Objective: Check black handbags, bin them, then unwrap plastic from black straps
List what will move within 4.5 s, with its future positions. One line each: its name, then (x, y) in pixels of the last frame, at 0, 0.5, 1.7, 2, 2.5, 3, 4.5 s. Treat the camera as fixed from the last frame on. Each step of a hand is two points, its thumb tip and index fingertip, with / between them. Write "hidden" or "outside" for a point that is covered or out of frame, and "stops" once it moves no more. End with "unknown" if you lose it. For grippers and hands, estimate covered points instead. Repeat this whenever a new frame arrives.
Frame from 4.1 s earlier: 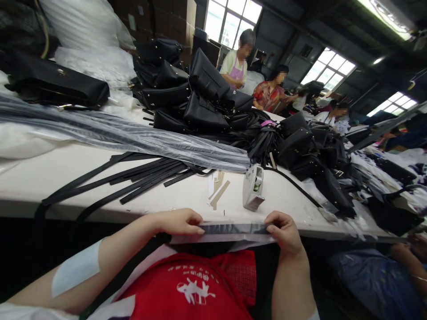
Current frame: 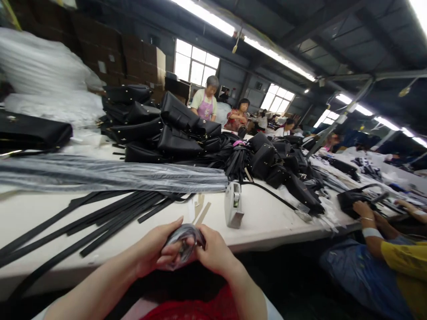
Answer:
black strap in clear plastic sleeve: (181, 238) (179, 228) (186, 242) (186, 262) (172, 301) (178, 287) (170, 305)
left hand: (182, 220)/(192, 247) (185, 231)/(182, 230) (189, 233)/(191, 227) (183, 240)/(192, 244) (171, 275)/(177, 280) (176, 264)/(183, 258) (177, 272)/(179, 279)
right hand: (198, 249)/(192, 234) (185, 258)/(180, 267) (184, 254)/(186, 244) (186, 267)/(187, 262) (177, 300)/(182, 298) (175, 278)/(183, 271) (210, 221)/(209, 220)

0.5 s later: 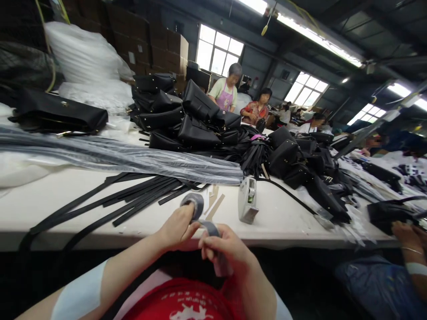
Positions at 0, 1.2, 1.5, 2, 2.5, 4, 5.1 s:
black strap in clear plastic sleeve: (197, 213) (202, 227) (201, 245) (186, 275) (192, 265) (185, 279) (185, 275)
white paper strip: hidden hidden hidden hidden hidden (220, 204) (203, 264)
left hand: (202, 217)/(199, 216) (205, 219)/(207, 214) (199, 224)/(207, 229) (187, 254)/(191, 258) (192, 245)/(198, 241) (192, 252)/(193, 258) (194, 249)/(198, 254)
right hand: (202, 242)/(196, 249) (199, 237)/(201, 228) (201, 249)/(201, 245) (191, 276)/(195, 275) (190, 257)/(197, 252) (225, 211)/(223, 210) (216, 261)/(221, 269)

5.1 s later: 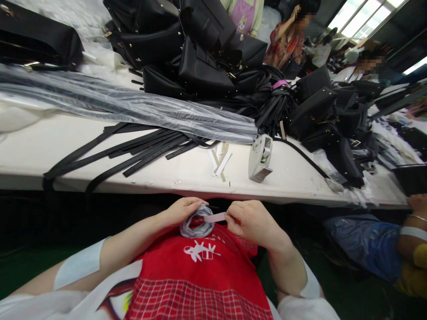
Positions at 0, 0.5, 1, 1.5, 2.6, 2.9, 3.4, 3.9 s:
black strap in clear plastic sleeve: (197, 222) (197, 226) (203, 230) (203, 227) (207, 214) (213, 215) (212, 205) (214, 194)
white paper strip: (215, 217) (211, 214) (210, 217) (211, 212) (211, 209) (215, 211) (216, 203) (215, 192)
left hand: (205, 203)/(208, 206) (207, 207)/(209, 211) (211, 216)/(206, 220) (211, 211)/(207, 217) (216, 202)/(214, 205) (221, 204)/(218, 207) (221, 195)/(218, 197) (221, 190)/(217, 191)
right hand: (228, 216)/(232, 222) (220, 209)/(224, 213) (213, 202)/(212, 215) (218, 207)/(215, 217) (244, 195)/(239, 182) (274, 162)/(267, 165) (260, 180)/(254, 184) (217, 197)/(214, 207)

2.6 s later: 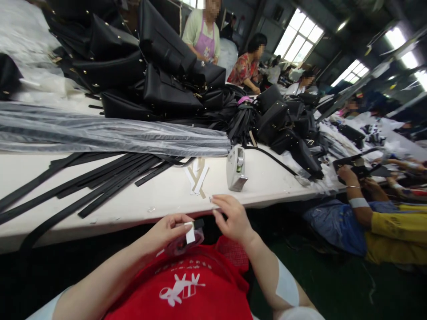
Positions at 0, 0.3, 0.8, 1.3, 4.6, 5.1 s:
black strap in clear plastic sleeve: (185, 240) (192, 239) (190, 229) (191, 216) hidden hidden
white paper strip: (190, 233) (194, 235) (194, 225) (193, 213) hidden hidden
left hand: (194, 224)/(194, 227) (199, 226)/(198, 229) (198, 216)/(197, 217) (198, 210)/(195, 211) (128, 152)/(132, 146) (150, 231)/(156, 228)
right hand: (222, 209)/(216, 198) (247, 171)/(242, 174) (237, 190)/(233, 195) (195, 218)/(194, 229) unknown

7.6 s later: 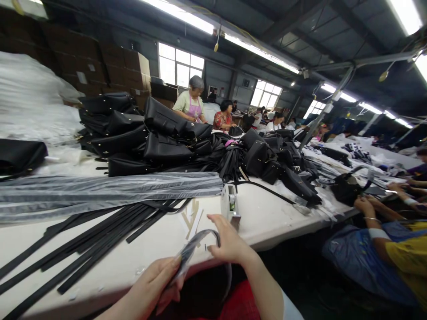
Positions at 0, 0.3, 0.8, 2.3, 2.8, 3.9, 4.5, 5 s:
black strap in clear plastic sleeve: (193, 244) (158, 262) (181, 275) (170, 245) (176, 258) (190, 266) (184, 287) (181, 313)
left hand: (185, 258)/(184, 290) (158, 235)/(169, 233) (185, 255)/(188, 291) (173, 243)/(173, 239) (175, 235)/(182, 269) (192, 253)/(188, 282) (185, 257)/(190, 260) (189, 279)/(195, 283)
right hand: (206, 250)/(202, 226) outside (190, 276)/(179, 245) (183, 297)/(167, 310) (191, 273)/(187, 244) (205, 253)/(202, 242) (188, 274)/(189, 273) (182, 305)/(179, 304)

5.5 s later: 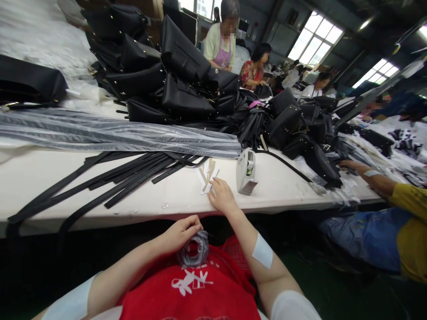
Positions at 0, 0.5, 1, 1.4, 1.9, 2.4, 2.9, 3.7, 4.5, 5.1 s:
black strap in clear plastic sleeve: (193, 250) (189, 251) (187, 248) (187, 250) (187, 250) (193, 250) (192, 248) (194, 247) (194, 229) (205, 229)
white paper strip: (211, 180) (210, 180) (211, 209) (201, 245) (189, 236) (203, 228) (197, 224) (199, 231) (199, 219) (207, 222)
left hand: (203, 226)/(198, 232) (198, 225)/(195, 231) (195, 224)/(200, 232) (197, 224)/(202, 230) (198, 225)/(199, 235) (201, 236)/(204, 239) (200, 226)/(196, 237) (202, 237)/(200, 233) (202, 219)/(202, 213) (207, 219)/(208, 215)
right hand: (211, 193)/(210, 184) (211, 189)/(208, 188) (234, 200)/(233, 201) (216, 244)/(211, 245) (195, 235)/(193, 234) (201, 218)/(202, 228) (203, 223)/(200, 232) (201, 230)/(203, 231) (208, 231)/(199, 214) (257, 175)/(252, 178)

